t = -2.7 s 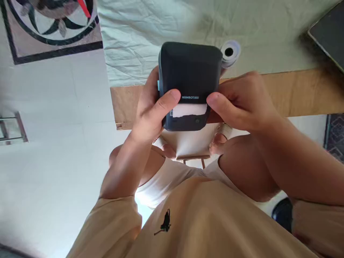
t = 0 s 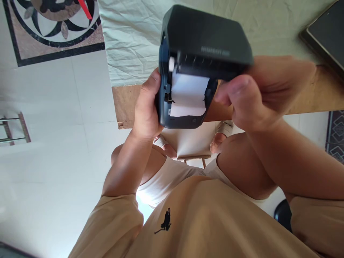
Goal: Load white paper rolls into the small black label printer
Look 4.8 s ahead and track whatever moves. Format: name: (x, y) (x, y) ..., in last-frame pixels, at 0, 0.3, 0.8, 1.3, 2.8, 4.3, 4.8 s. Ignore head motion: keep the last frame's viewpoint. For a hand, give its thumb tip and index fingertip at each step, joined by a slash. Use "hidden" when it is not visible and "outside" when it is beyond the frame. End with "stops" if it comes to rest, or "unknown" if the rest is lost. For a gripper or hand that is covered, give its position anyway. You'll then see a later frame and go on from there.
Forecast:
small black label printer: (189, 80) (188, 74) (194, 72) (182, 72) stops
white paper roll: (189, 90) (189, 80) (195, 87) (254, 49) (291, 20) (273, 29) (273, 29)
white paper roll: (228, 54) (228, 54) (228, 54) (228, 54) (228, 54) (231, 77) (224, 76)
left hand: (152, 69)/(180, 73) (166, 85)/(179, 77) (174, 90)/(185, 74) (163, 71)/(173, 72) (164, 76)/(173, 73) stops
right hand: (233, 79)/(222, 107) (219, 72)/(202, 64) (199, 97)/(203, 81) (253, 46)/(223, 48) (278, 32)/outside (224, 89)/(232, 64) (218, 89)/(218, 72)

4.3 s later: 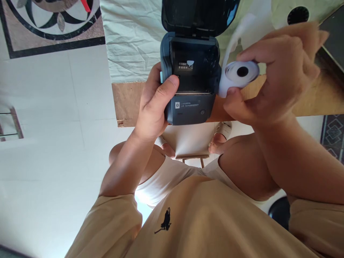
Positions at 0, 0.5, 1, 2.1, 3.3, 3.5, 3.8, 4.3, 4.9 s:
white paper roll: (238, 76) (230, 75) (237, 61) (235, 66) stops
left hand: (172, 71)/(179, 71) (172, 71)/(179, 72) (172, 75)/(179, 71) (173, 78)/(177, 72) stops
right hand: (230, 89)/(239, 63) (222, 89)/(222, 71) (231, 80)/(237, 69) (221, 84)/(235, 74) (221, 85)/(240, 74) (221, 85)/(238, 76) (222, 86)/(237, 75) (220, 84)/(240, 73) (222, 86)/(234, 76)

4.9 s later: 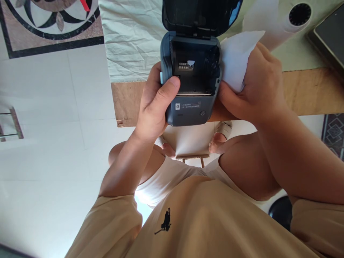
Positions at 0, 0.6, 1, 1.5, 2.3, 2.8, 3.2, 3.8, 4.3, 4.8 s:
white paper roll: (235, 66) (236, 65) (237, 65) (237, 64) (247, 67) (242, 77) (242, 75) (238, 72) (234, 73) (233, 73)
right hand: (222, 85)/(235, 76) (224, 83)/(231, 73) (224, 83)/(235, 76) (222, 82)/(230, 61) (238, 78)/(242, 60) (230, 82)/(234, 57) (226, 79)/(231, 64) (230, 85)/(230, 61) (227, 85)/(225, 66) (225, 86)/(224, 67)

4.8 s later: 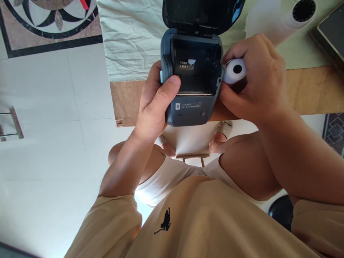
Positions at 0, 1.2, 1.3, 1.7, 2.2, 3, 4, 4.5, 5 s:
small black label printer: (192, 67) (192, 68) (192, 68) (192, 68) (192, 68) (192, 69) (192, 68) (193, 69) (191, 78)
white paper roll: (234, 72) (234, 72) (234, 72) (234, 72) (234, 72) (237, 68) (240, 67) (227, 61) (210, 53)
left hand: (170, 76)/(179, 69) (174, 73)/(181, 70) (173, 72)/(182, 71) (174, 72)/(179, 70) (172, 73)/(180, 69) (173, 72)/(180, 71) (167, 75)/(180, 70) (171, 74)/(181, 70) (174, 84)/(179, 70)

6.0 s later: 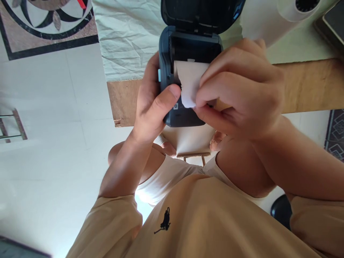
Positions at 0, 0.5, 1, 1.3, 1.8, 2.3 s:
small black label printer: (191, 68) (191, 68) (190, 75) (192, 75) (189, 75) (189, 73)
left hand: (174, 97)/(180, 60) (182, 114)/(168, 42) (182, 115)/(171, 47) (180, 114)/(167, 46) (175, 87)/(175, 55) (172, 84)/(172, 51)
right hand: (196, 107)/(201, 104) (240, 60)/(228, 40) (252, 76)/(240, 98) (214, 78)/(219, 34) (202, 93)/(210, 28) (201, 93)/(210, 21)

